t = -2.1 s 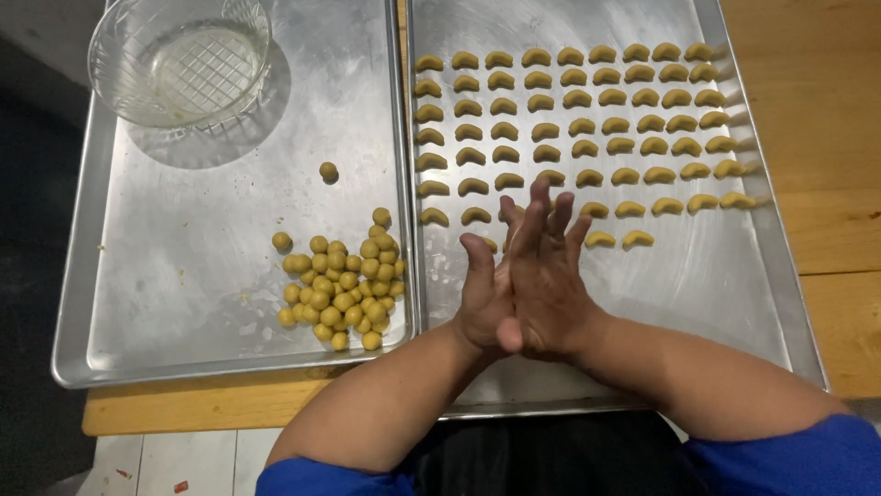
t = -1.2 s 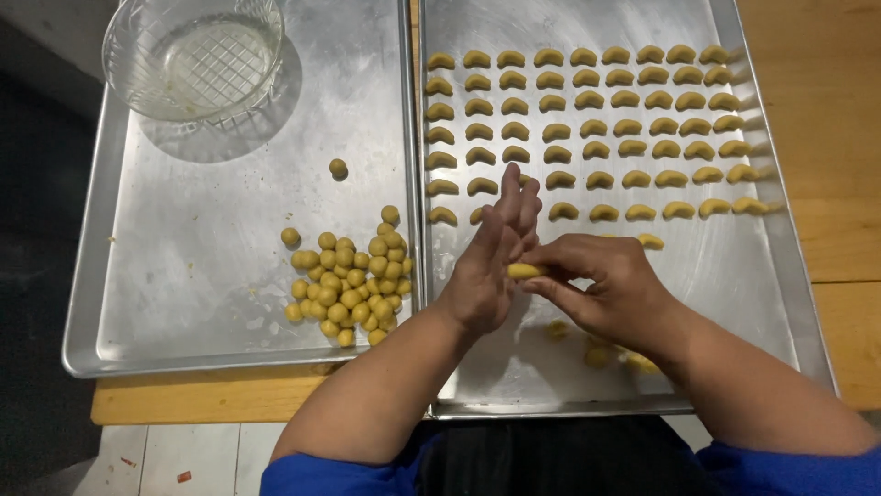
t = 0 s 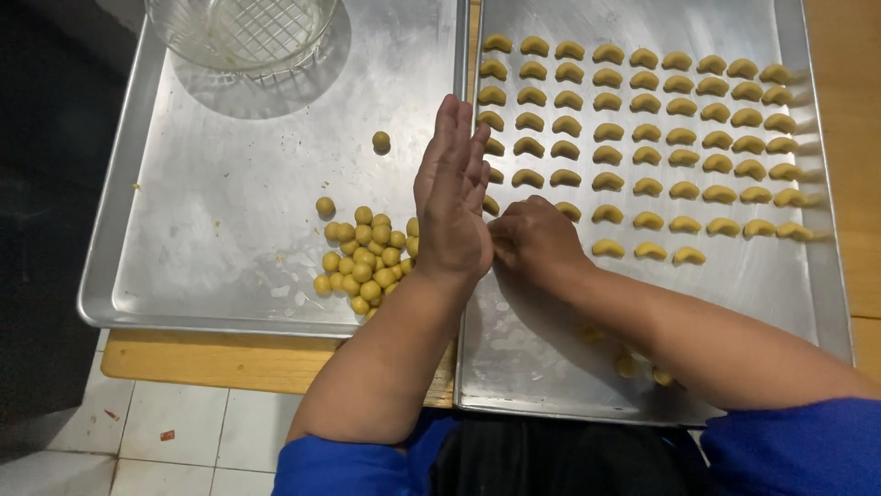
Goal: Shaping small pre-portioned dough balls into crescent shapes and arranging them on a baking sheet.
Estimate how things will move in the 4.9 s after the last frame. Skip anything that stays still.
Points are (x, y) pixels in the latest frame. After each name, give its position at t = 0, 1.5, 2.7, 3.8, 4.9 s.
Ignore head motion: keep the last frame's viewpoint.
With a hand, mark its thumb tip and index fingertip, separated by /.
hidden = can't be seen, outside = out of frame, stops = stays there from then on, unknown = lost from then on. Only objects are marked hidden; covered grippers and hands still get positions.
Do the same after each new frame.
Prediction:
left hand: (451, 139)/(445, 102) (614, 227)/(611, 210) (619, 174)/(727, 164) (633, 196)/(717, 192) (613, 198)/(707, 187)
right hand: (492, 243)/(484, 227) (639, 326)/(625, 312) (612, 277)/(659, 185) (620, 359)/(702, 213) (628, 285)/(683, 178)

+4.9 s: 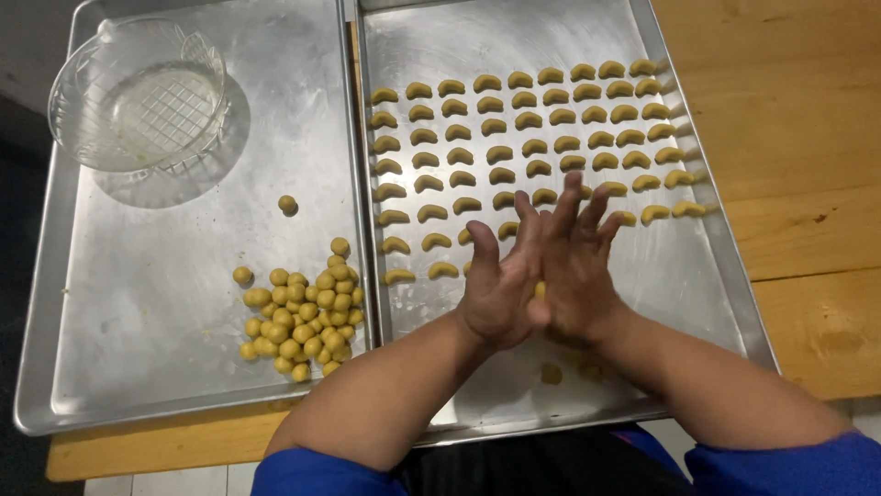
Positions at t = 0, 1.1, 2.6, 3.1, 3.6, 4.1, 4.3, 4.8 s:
yellow dough piece: (540, 289) hidden (538, 280) (575, 271) (634, 247) stops
yellow dough piece: hidden hidden hidden (611, 345) (611, 345) (611, 345) (611, 345) (595, 314)
left hand: (466, 228)/(555, 200) (494, 295)/(566, 212) (488, 212)/(513, 175) (531, 236)/(519, 191) (534, 222)/(542, 197) (540, 221)/(551, 203) (542, 219)/(555, 205) (546, 223)/(567, 217)
right hand: (504, 304)/(534, 195) (510, 353)/(563, 204) (541, 288)/(537, 268) (571, 273)/(574, 255) (636, 252)/(641, 237) (654, 247)/(656, 231) (627, 341)/(622, 309) (600, 316)/(595, 301)

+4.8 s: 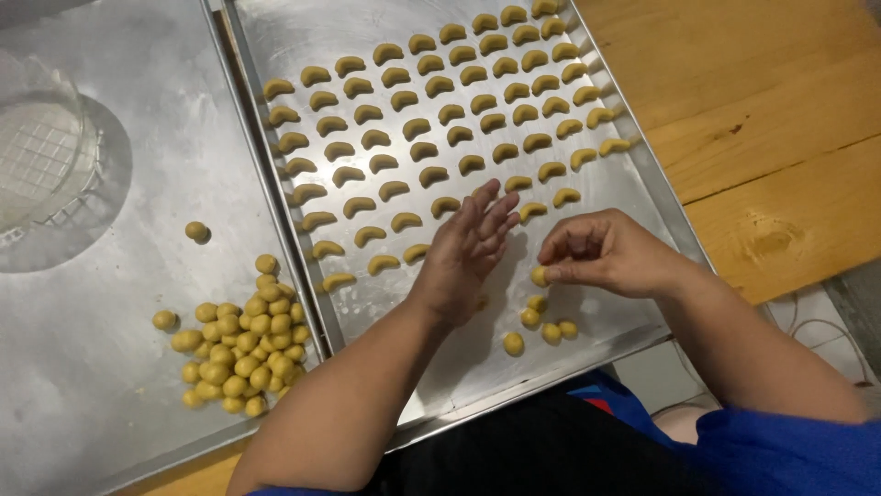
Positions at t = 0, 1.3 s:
left hand: (468, 196)/(493, 183) (394, 202)/(483, 171)
right hand: (546, 277)/(539, 262) (447, 281)/(476, 154)

